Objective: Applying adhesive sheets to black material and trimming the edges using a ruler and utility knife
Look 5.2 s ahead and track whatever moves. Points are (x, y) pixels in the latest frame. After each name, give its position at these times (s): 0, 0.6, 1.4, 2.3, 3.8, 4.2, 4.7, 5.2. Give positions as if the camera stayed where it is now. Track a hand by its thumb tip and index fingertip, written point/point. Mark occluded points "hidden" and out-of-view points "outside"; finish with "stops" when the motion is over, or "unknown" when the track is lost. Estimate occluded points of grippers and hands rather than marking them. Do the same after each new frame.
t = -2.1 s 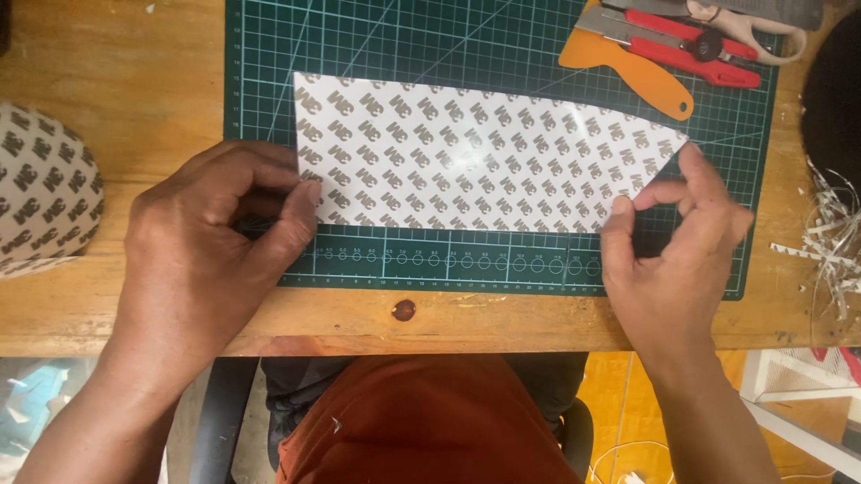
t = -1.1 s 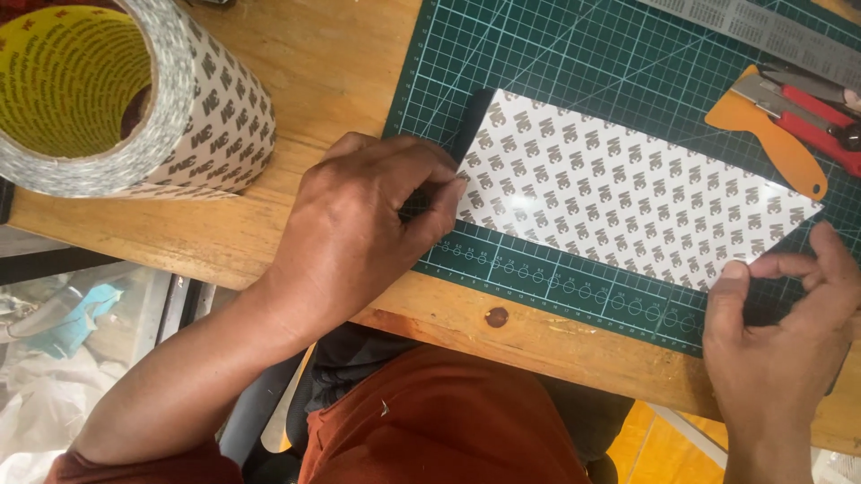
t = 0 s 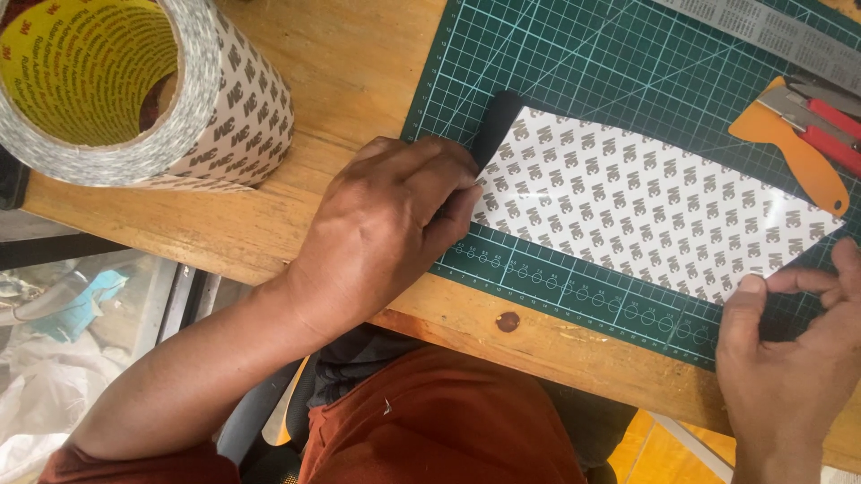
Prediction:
white 3M adhesive sheet: (643, 206) (641, 206) (629, 205) (627, 205) (624, 205) (625, 201) (636, 202) (637, 198)
right hand: (754, 283)/(852, 250) (751, 286)/(848, 246) (743, 281)/(678, 242) (690, 296)/(681, 228) (683, 281)/(706, 195) (731, 279)/(797, 225) (665, 286)/(688, 232) (666, 261)/(651, 222)

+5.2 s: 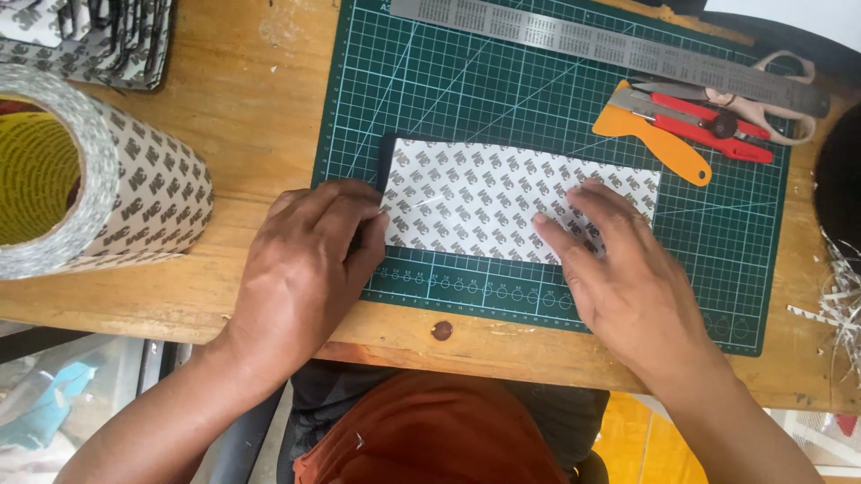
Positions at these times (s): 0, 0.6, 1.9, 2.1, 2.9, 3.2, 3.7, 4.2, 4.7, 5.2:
orange plastic scraper: (648, 132) (648, 132) (659, 144) (664, 152) (586, 254) (578, 238) (562, 214) (566, 222) (518, 222) (518, 236)
right hand: (569, 252)/(542, 221) (565, 268)/(516, 220) (669, 168)/(686, 151) (674, 182)/(695, 160) (585, 291)/(590, 246) (573, 276)/(577, 231) (560, 248)/(562, 199) (573, 255)/(567, 212) (522, 255)/(515, 207) (525, 264)/(513, 228)

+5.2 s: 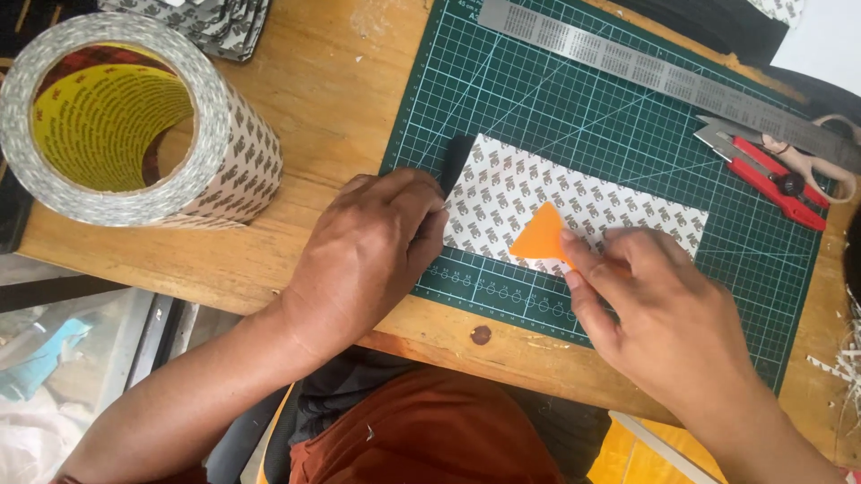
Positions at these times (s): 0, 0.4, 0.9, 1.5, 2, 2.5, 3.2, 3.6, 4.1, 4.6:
orange plastic scraper: (570, 251) (549, 234) (529, 245) (538, 241) (520, 223) (508, 209) (478, 182) (473, 162) (488, 235) (467, 186)
left hand: (438, 215)/(432, 227) (437, 216)/(433, 229) (437, 213)/(431, 222) (436, 211)/(428, 226) (430, 203)/(419, 219) (425, 202)/(410, 216) (418, 243)/(420, 236) (427, 260)/(424, 224) (413, 269)/(415, 233) (427, 279)/(423, 252)
right hand: (573, 279)/(566, 243) (547, 270)/(547, 226) (541, 283)/(523, 225) (539, 274)/(535, 230) (521, 254)/(518, 206) (510, 240)/(506, 189) (484, 214)/(478, 163) (477, 191)/(471, 138) (497, 262)/(482, 210) (477, 219)/(458, 172)

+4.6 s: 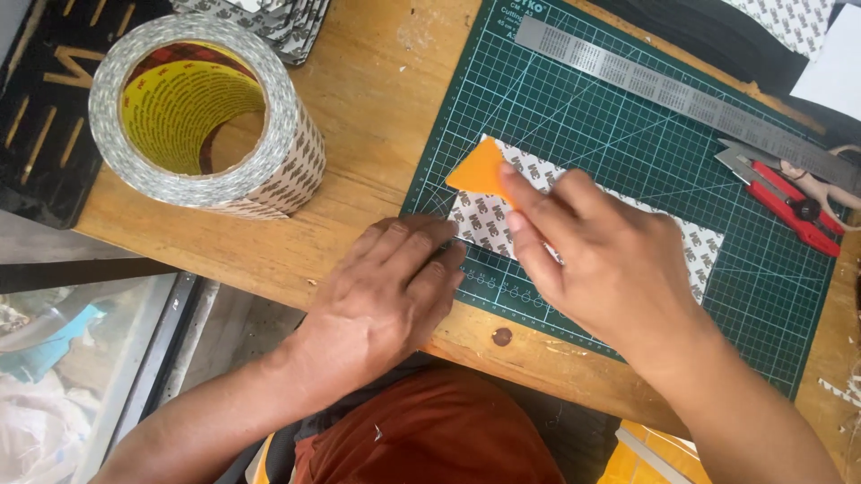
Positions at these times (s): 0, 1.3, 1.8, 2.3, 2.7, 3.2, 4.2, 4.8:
orange plastic scraper: (509, 187) (574, 208) (639, 226) (753, 282) (781, 285) stops
left hand: (463, 273)/(461, 247) (546, 330)/(524, 257) (554, 324)/(525, 250) (548, 318)/(529, 250) (533, 304)/(527, 240) (631, 392)/(636, 308) (503, 261)/(577, 228) (529, 215)/(554, 172)
right hand: (512, 220)/(497, 175) (559, 230)/(550, 181) (644, 268)/(620, 209) (756, 312)/(736, 263) (766, 308)/(780, 285) (641, 241)/(680, 139) (583, 60)/outside (595, 230)/(641, 140)

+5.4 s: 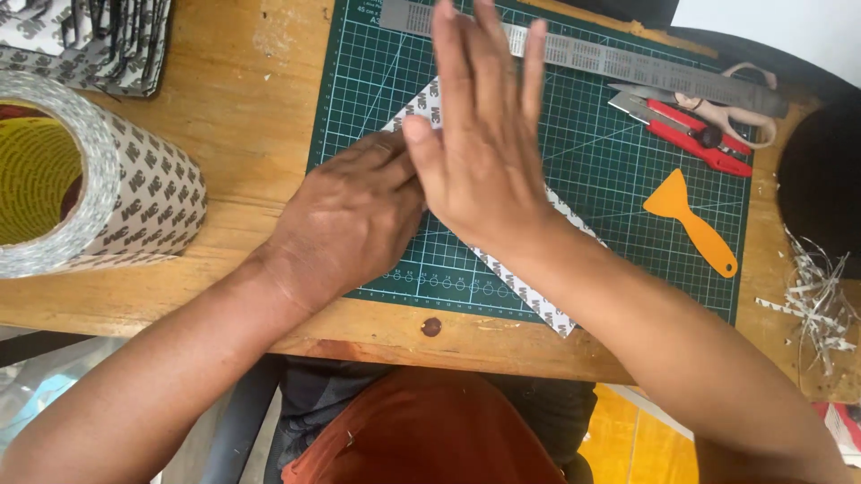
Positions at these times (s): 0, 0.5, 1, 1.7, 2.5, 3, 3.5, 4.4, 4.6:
white 3M adhesive sheet: (498, 204) (499, 198) (465, 148) (479, 213) (490, 215) (493, 221) (481, 178) (485, 190) (486, 191)
left hand: (423, 199)/(440, 171) (426, 198)/(442, 150) (418, 179)/(405, 118) (458, 271)/(441, 266) (461, 155)/(488, 92) (474, 161)/(485, 98) (428, 104)/(463, 49) (462, 148)/(464, 86) (461, 147)/(466, 87)
right hand: (409, 118)/(450, 10) (452, 255)/(475, 143) (662, 279)/(628, 179) (615, 99)/(637, 39) (421, 146)/(470, 39) (424, 279)/(453, 160) (609, 108)/(653, 24) (421, 257)/(457, 145) (418, 315)/(437, 192)

